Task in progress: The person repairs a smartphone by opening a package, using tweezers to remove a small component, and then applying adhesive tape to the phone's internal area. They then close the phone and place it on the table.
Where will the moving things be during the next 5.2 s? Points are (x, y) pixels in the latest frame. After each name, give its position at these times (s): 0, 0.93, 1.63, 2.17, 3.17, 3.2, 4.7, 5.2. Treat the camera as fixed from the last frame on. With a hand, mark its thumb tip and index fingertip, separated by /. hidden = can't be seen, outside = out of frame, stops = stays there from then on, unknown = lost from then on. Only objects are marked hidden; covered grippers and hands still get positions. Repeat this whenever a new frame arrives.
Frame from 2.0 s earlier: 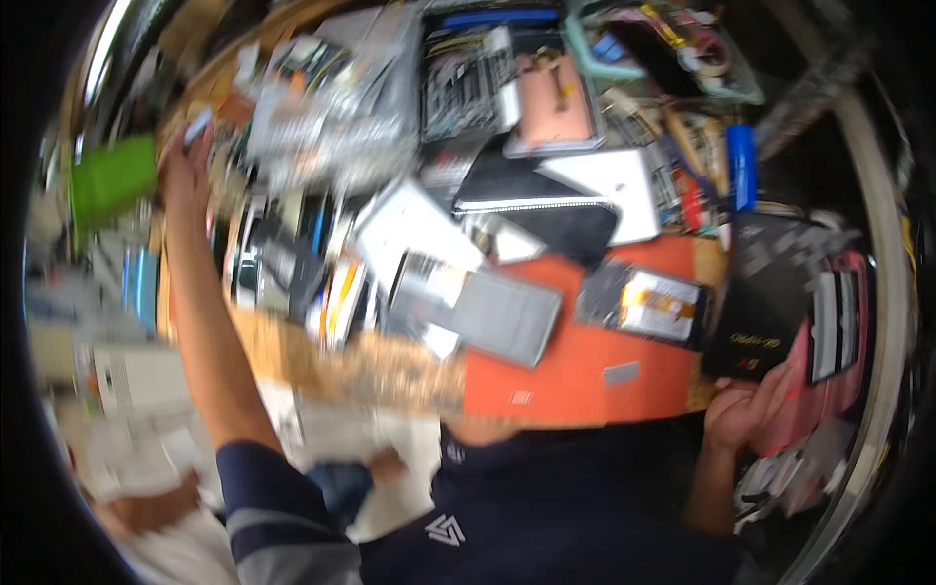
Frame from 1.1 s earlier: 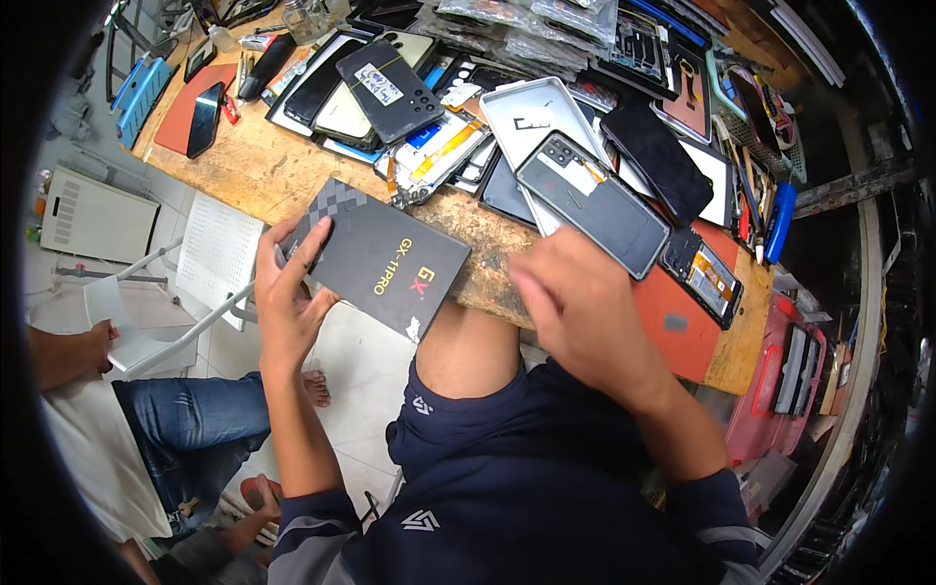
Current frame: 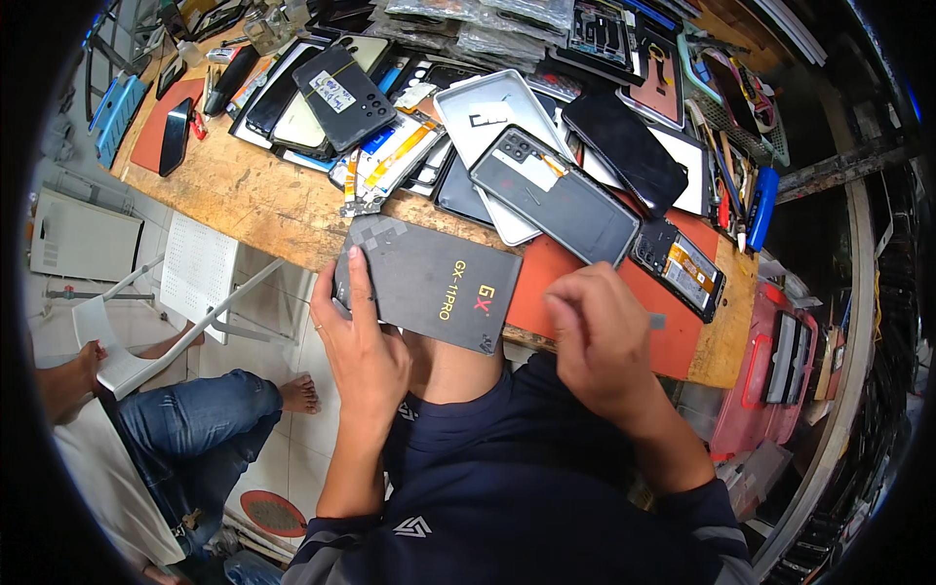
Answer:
small white glue bottle: hidden (496, 305) (515, 300) (500, 297) (529, 314) (531, 314) hidden hidden
left hand: (372, 323)/(354, 246) (478, 317)/(481, 282) (431, 297)/(444, 274) (421, 303)/(437, 278) (485, 317)/(489, 308) (487, 315)/(493, 307) (235, 120)/(232, 131) (537, 436)/(529, 434)
right hand: (550, 302)/(555, 296) (492, 327)/(484, 296) (516, 309)/(513, 287) (516, 306)/(512, 292) (533, 318)/(519, 302) (534, 318)/(519, 302) (730, 316)/(748, 299) (694, 155)/(686, 141)

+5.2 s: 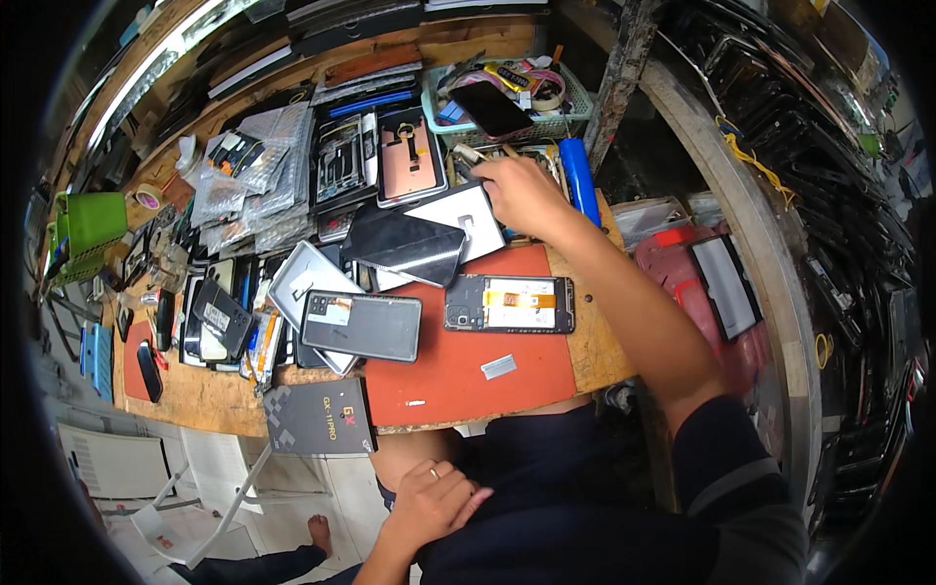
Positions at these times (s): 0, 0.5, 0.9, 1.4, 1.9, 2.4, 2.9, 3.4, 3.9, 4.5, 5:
metal tweezers: hidden hidden hidden hidden (514, 364) (404, 412) (403, 402) (405, 403) (409, 407) (406, 410) (400, 413)
tiny thin phone button strip: (415, 402) (415, 402) (415, 402) (415, 402) (421, 437) (301, 422) (315, 418) hidden hidden hidden (324, 421)
left hand: (485, 493)/(471, 495) (461, 487)/(438, 491) (453, 452)/(445, 447) (405, 438)/(402, 419) (418, 448)/(413, 438) (304, 435)/(296, 430) (316, 426)/(313, 421) (346, 453)/(325, 441) (302, 437)/(298, 426) (308, 435)/(303, 430) (328, 429)/(321, 426)
right hand: (491, 185)/(480, 179) (549, 160)/(541, 152) (533, 154)/(531, 153) (634, 235)/(628, 220) (475, 383)/(472, 368) (390, 415)/(371, 399) (395, 406)/(376, 394) (397, 406)/(378, 394) (396, 410)/(379, 394) (396, 414)/(377, 397) (392, 415)/(370, 398)

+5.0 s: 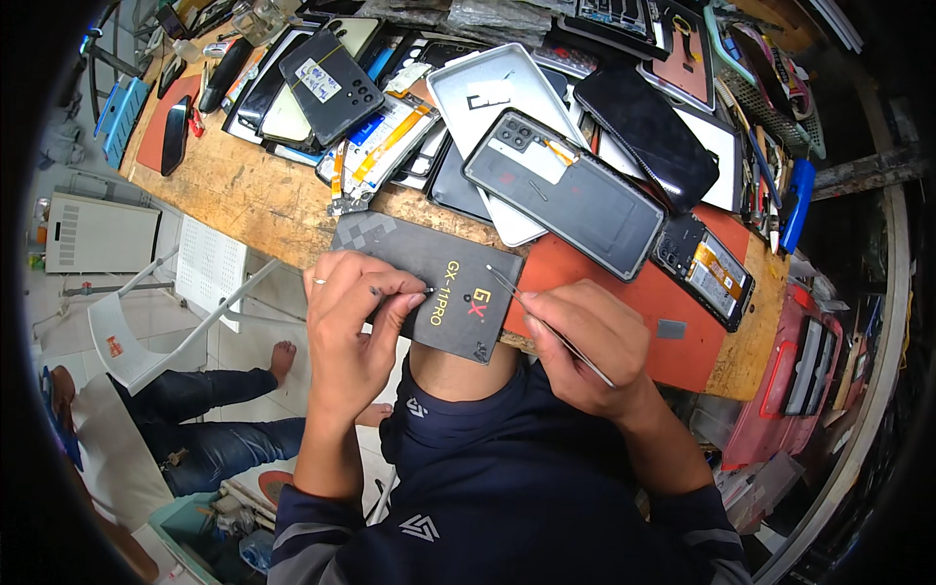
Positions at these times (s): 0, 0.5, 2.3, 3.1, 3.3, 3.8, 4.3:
metal tweezers: (554, 329) (546, 346) (514, 339) (551, 305) (555, 329) (597, 350) (589, 361)
tiny thin phone button strip: (430, 290) (431, 284) (438, 292) (438, 297) (472, 313) (540, 343) (539, 347)
left hand: (416, 296)/(411, 290) (417, 290)/(415, 282) (421, 296)/(422, 285) (425, 299)/(423, 289) (453, 317)/(450, 304) (516, 345)/(518, 334) (515, 352)/(514, 343)
right hand: (530, 322)/(531, 294) (523, 338)/(514, 320) (492, 339)/(478, 313) (511, 331)/(504, 301) (493, 334)/(498, 304) (539, 351)/(545, 343) (537, 354)/(550, 350)

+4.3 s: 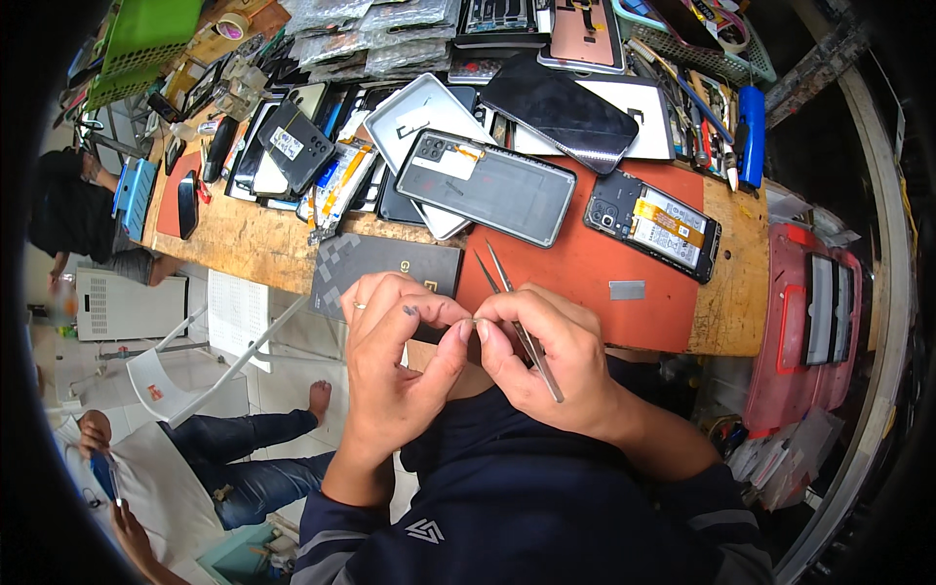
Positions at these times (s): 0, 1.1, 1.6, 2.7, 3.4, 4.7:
metal tweezers: (521, 326) (534, 324) (535, 332) (731, 201) stops
small grey razor blade: (626, 290) (626, 290) (626, 290) (626, 290) (601, 306) (485, 327)
tiny thin phone button strip: (474, 320) (465, 315) (467, 319) hidden hidden (487, 352)
left hand: (463, 331)/(455, 320) (460, 317)/(454, 306) (461, 321)/(455, 314) (481, 358)/(484, 352) (498, 348)/(494, 340) (480, 360)/(475, 354)
right hand: (480, 329)/(487, 322) (472, 322)/(465, 319) (481, 322)/(474, 320) (679, 278)/(678, 266) (613, 327)/(610, 312) (492, 350)/(497, 348)

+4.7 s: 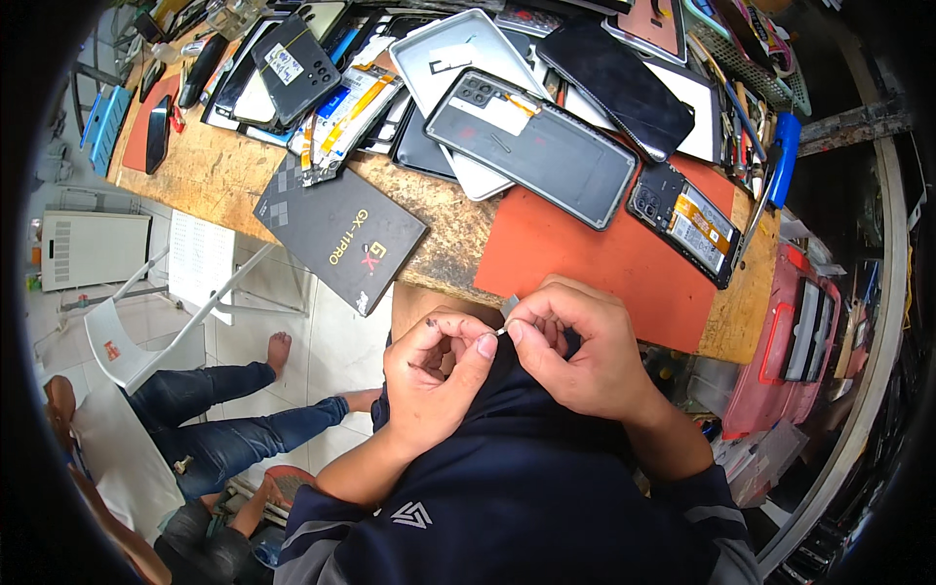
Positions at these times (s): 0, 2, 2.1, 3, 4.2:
small grey razor blade: (510, 307) (462, 299) (461, 298) (451, 286) (454, 290)
tiny thin phone button strip: (499, 332) (473, 313) stops
left hand: (490, 340)/(485, 333) (467, 312)/(460, 322) stops
right hand: (510, 332)/(518, 330) (495, 315)/(490, 309) (494, 314)/(489, 309) (486, 308)/(476, 297) (490, 309)/(481, 297)

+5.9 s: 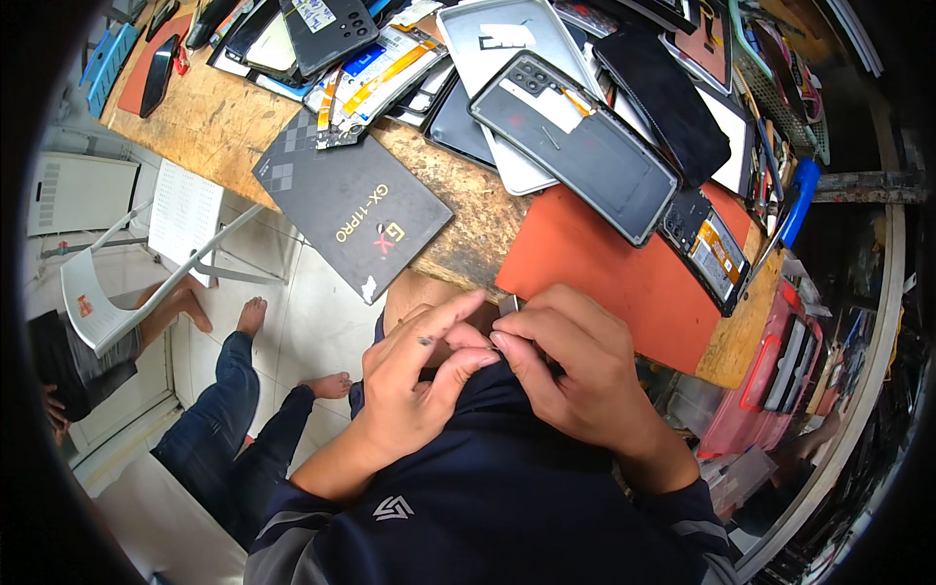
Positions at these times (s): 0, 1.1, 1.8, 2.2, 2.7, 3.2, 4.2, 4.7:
small grey razor blade: (509, 306) (502, 272) (467, 285) (469, 291) (468, 290) (464, 289) (465, 282) (462, 278)
tiny thin phone button strip: (493, 348) hidden (468, 296) stops
left hand: (486, 348)/(480, 302) (456, 297)/(454, 299) (457, 301)/(461, 302) stops
right hand: (502, 341)/(509, 329) (519, 295)/(509, 266) (490, 303)/(484, 287) (496, 310)/(485, 288) (494, 309)/(484, 291) (488, 298)/(484, 293) (489, 298)/(483, 282) (486, 287)/(483, 278)

